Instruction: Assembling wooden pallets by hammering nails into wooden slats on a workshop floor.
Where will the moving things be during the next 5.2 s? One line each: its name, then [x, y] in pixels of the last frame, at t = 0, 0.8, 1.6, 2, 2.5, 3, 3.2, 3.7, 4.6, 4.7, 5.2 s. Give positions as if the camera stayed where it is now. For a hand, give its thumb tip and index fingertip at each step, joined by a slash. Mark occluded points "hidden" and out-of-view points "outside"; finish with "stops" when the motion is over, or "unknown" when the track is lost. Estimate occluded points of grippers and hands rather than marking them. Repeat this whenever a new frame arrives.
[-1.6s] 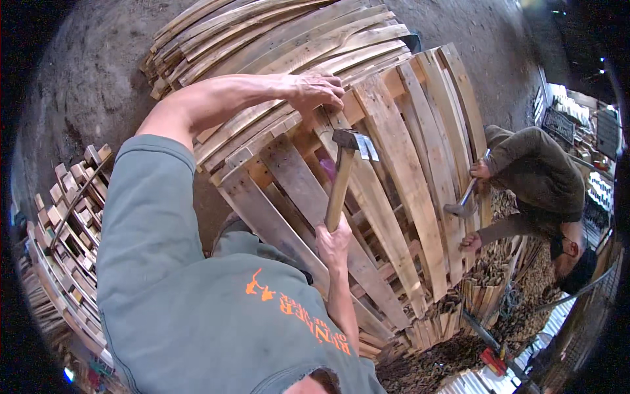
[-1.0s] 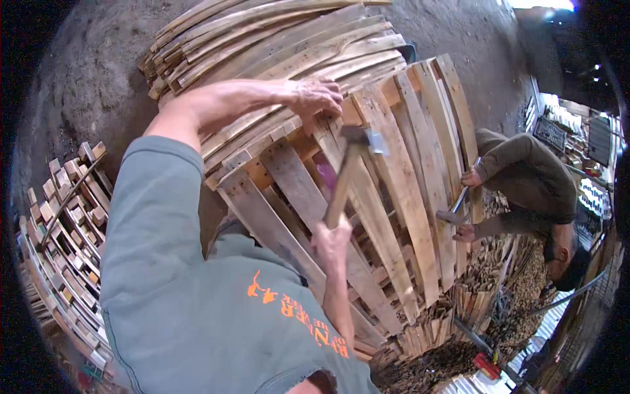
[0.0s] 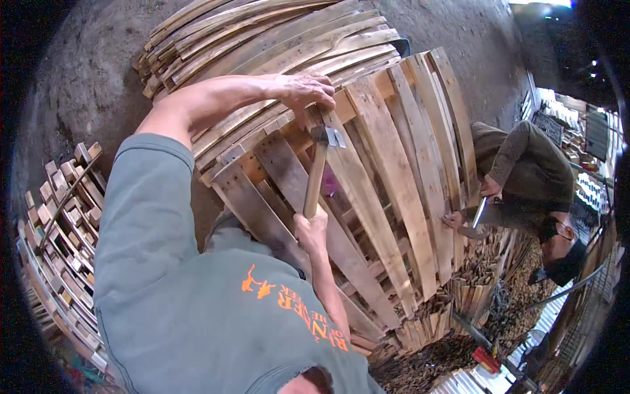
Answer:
claw hammer with wooden handle: [317, 172] [446, 198] [385, 252] [380, 285] [370, 291] stops
left hand: [302, 123]/[327, 109] [317, 106]/[335, 97] [261, 157]/[262, 134] [313, 229]/[328, 216] [320, 320]/[334, 319] [338, 343]/[347, 343] [341, 347]/[346, 345] [377, 331]/[378, 325] [386, 294]/[383, 291] [388, 293]/[384, 291] [388, 288]/[384, 286]
right hand: [303, 214]/[306, 213] [379, 212]/[390, 209] [352, 266]/[354, 265] [372, 290]/[367, 287] [308, 330]/[311, 325] [287, 338]/[286, 335] [299, 339]/[297, 337] [365, 336]/[365, 334] [380, 272]/[379, 274] [378, 270]/[378, 271] [381, 274]/[379, 276]

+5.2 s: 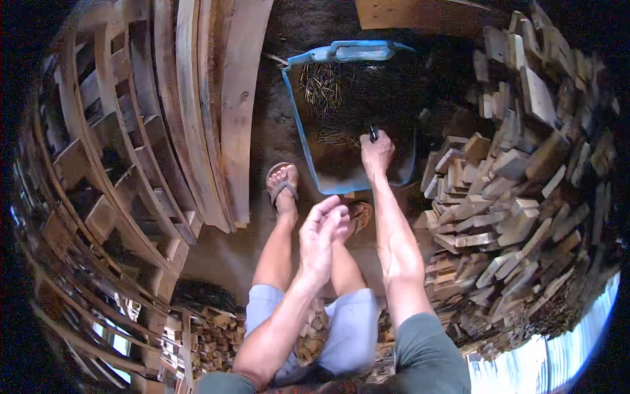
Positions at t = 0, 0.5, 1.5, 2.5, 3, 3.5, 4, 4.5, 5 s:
handful of dark nails: [374, 134] [393, 176] [428, 356] [222, 383] [173, 377] [120, 351] [65, 319] [43, 292] [40, 284]
left hand: [338, 212]/[337, 200] [367, 126]/[406, 145] [422, 348]/[439, 354] [210, 382]/[210, 377] [168, 375]/[166, 372] [117, 349]/[115, 347] [62, 318]/[60, 314] [40, 292]/[40, 288] unknown
right hand: [370, 134]/[376, 141] [383, 180]/[392, 181] [482, 282]/[443, 287] outside [118, 382]/[117, 376] [69, 320]/[61, 306] [73, 330]/[66, 319] [65, 332]/[64, 325] [59, 316]/[58, 309]

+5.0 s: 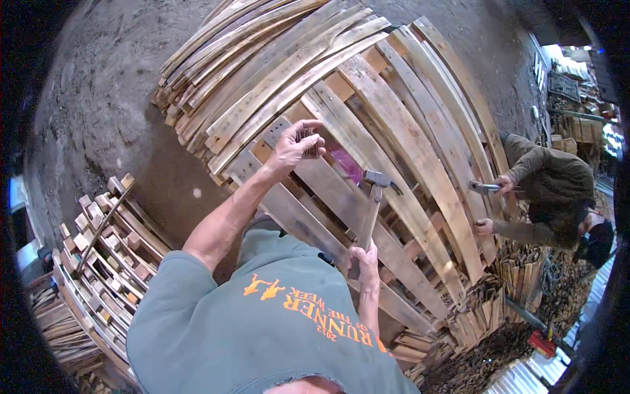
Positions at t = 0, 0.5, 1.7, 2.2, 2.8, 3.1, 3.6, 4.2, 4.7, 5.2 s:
claw hammer with wooden handle: [369, 219] [370, 218] [352, 209] [312, 176] [309, 163] [304, 169] [300, 167] [301, 171] [313, 171] [390, 197]
handful of dark nails: [309, 146] [298, 149] [265, 129] [279, 133] [283, 134] [286, 131] [283, 130] [260, 126] stops
left hand: [316, 137]/[317, 123] [305, 139]/[306, 133] [281, 129]/[278, 126] [292, 131]/[289, 126] [294, 131]/[292, 127] [296, 131]/[293, 126] [294, 132]/[291, 126] [279, 128]/[271, 127] stops
right hand: [354, 247]/[356, 239] [354, 246]/[357, 239] [350, 247]/[353, 241] [320, 212]/[329, 202] [320, 202]/[331, 193] [321, 199]/[331, 194] [321, 203]/[328, 195] [323, 200]/[324, 194] [327, 203]/[329, 195] [348, 210]/[354, 202]

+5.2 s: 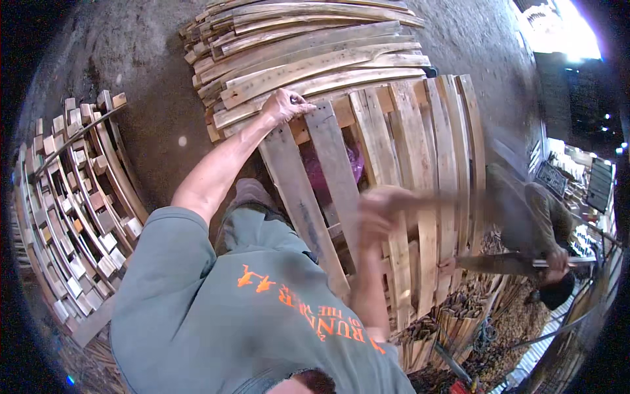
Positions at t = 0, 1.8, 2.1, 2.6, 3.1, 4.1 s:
claw hammer with wooden handle: [438, 202] [331, 168] [341, 181] [340, 182] [339, 164] [454, 239]
handful of dark nails: [295, 99] [283, 130] [281, 125] [298, 116] [306, 120] [272, 106]
left hand: [313, 110]/[303, 111] [290, 114]/[294, 114] [295, 114]/[295, 115] [302, 119]/[299, 115] [315, 124]/[313, 119] [288, 114]/[287, 108]
right hand: [369, 207]/[378, 201] [324, 201]/[329, 197] [329, 217]/[332, 216] [328, 221]/[331, 219] [326, 205]/[336, 199] [381, 213]/[387, 217]

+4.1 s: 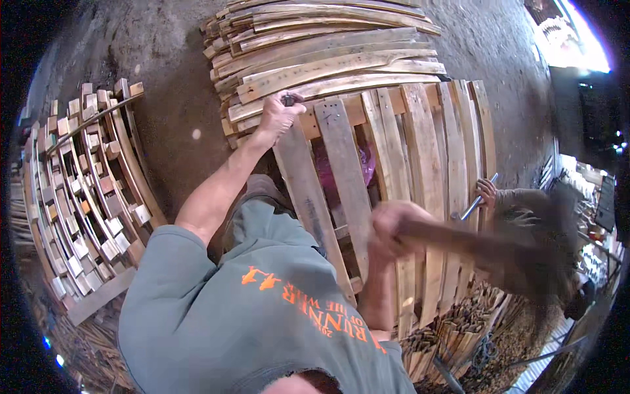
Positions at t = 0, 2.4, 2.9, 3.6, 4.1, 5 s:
claw hammer with wooden handle: [463, 242] [341, 159] [343, 163] [343, 163] [341, 162] [285, 368]
handful of dark nails: [289, 99] [273, 176] [260, 173] [265, 178] [269, 171] [337, 340]
left hand: [304, 108]/[304, 102] [275, 162]/[279, 154] [267, 164]/[272, 156] [274, 172]/[278, 164] [264, 155]/[277, 156] [345, 342]/[345, 341]
right hand: [390, 209]/[396, 215] [342, 194]/[344, 190] [343, 201]/[347, 200] [332, 200]/[331, 197] [340, 192]/[340, 187] [266, 360]/[265, 361]

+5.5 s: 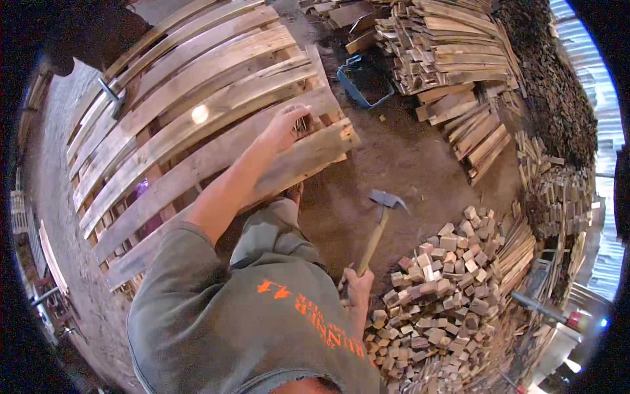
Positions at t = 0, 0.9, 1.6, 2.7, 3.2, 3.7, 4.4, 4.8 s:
claw hammer with wooden handle: [372, 242] [349, 144] [349, 116] [366, 96] [359, 111] [350, 121] [463, 58] [351, 120]
handful of dark nails: [302, 123] [311, 100] [316, 98] [298, 92] [295, 95] [291, 91] [288, 96] [293, 91]
left hand: [308, 107]/[309, 109] [319, 100]/[317, 95] [326, 99]/[322, 97] [298, 92]/[297, 89] [299, 87]/[295, 87] [295, 90]/[292, 88] [292, 89]/[288, 89] [293, 85]/[289, 85]
right hand: [347, 268]/[350, 267] [341, 181]/[345, 175] [339, 154]/[349, 149] [356, 142]/[360, 137] [353, 150]/[354, 153] [364, 158]/[365, 155] [427, 94]/[431, 89] [343, 158]/[346, 156]

